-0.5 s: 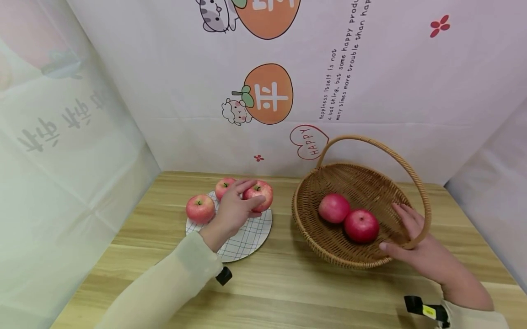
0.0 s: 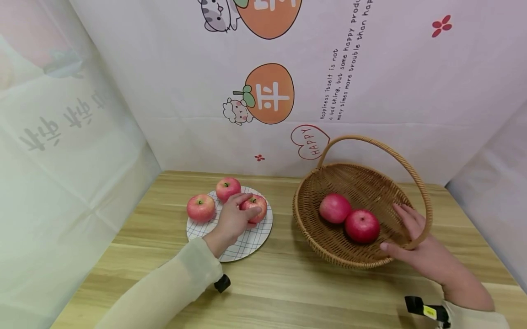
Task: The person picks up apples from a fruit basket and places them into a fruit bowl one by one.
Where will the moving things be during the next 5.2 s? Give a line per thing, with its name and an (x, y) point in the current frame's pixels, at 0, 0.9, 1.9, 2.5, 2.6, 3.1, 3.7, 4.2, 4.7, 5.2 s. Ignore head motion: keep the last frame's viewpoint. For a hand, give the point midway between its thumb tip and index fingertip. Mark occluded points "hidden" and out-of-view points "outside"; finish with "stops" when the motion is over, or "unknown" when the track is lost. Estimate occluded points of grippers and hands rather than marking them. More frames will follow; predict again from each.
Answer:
left hand: (262, 200) (263, 200) (259, 195) (259, 195) (259, 195) (263, 191) (281, 190) (333, 194) (381, 224) (386, 228)

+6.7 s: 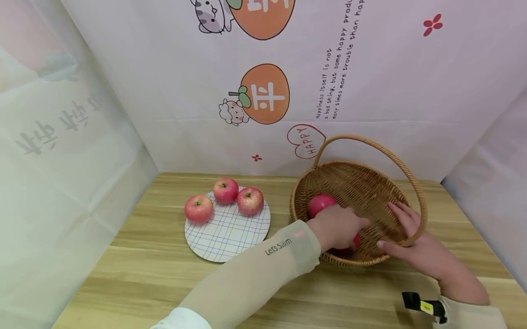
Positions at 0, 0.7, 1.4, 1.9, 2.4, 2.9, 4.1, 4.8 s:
red apple: (350, 242) (344, 242) (346, 242) (346, 243) (348, 240) (342, 227) (303, 211) (238, 234)
left hand: (370, 238) (358, 237) (360, 243) (360, 243) (364, 240) (360, 224) (317, 205) (251, 226)

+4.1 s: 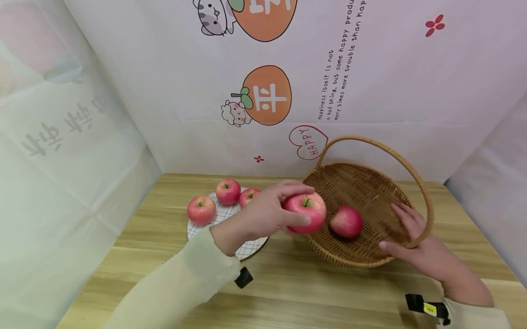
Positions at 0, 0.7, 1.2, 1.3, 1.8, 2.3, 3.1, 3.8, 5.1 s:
red apple: (305, 212) (240, 235) (218, 246) (219, 245) (218, 240) (216, 236) (217, 232) stops
left hand: (319, 206) (253, 227) (231, 236) (230, 235) (227, 233) (223, 229) (224, 224) (225, 224) (230, 206)

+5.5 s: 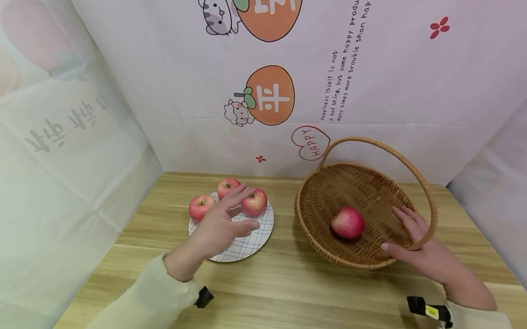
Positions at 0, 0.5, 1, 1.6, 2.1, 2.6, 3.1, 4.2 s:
pinkish-red apple: (348, 223) (348, 223) (348, 223) (349, 224) (359, 233) (362, 238) (360, 241) (353, 237)
left hand: (262, 207) (325, 202) (350, 198) (355, 213) (372, 232) (378, 237) (376, 242) (368, 237)

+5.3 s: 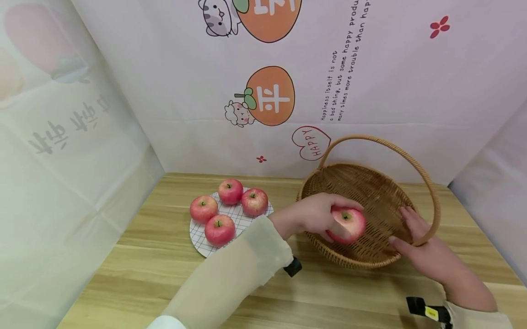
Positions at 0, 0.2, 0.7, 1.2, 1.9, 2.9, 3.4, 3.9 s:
pinkish-red apple: (347, 225) (339, 218) (298, 202) (266, 222) (257, 233) (251, 230) (250, 226) (250, 224)
wicker basket with handle: (360, 215) (363, 214) (375, 210) stops
left hand: (362, 224) (353, 218) (313, 203) (280, 220) (270, 231) (261, 225) (260, 221) (258, 219)
right hand: (401, 219) (404, 219) (415, 218) unknown

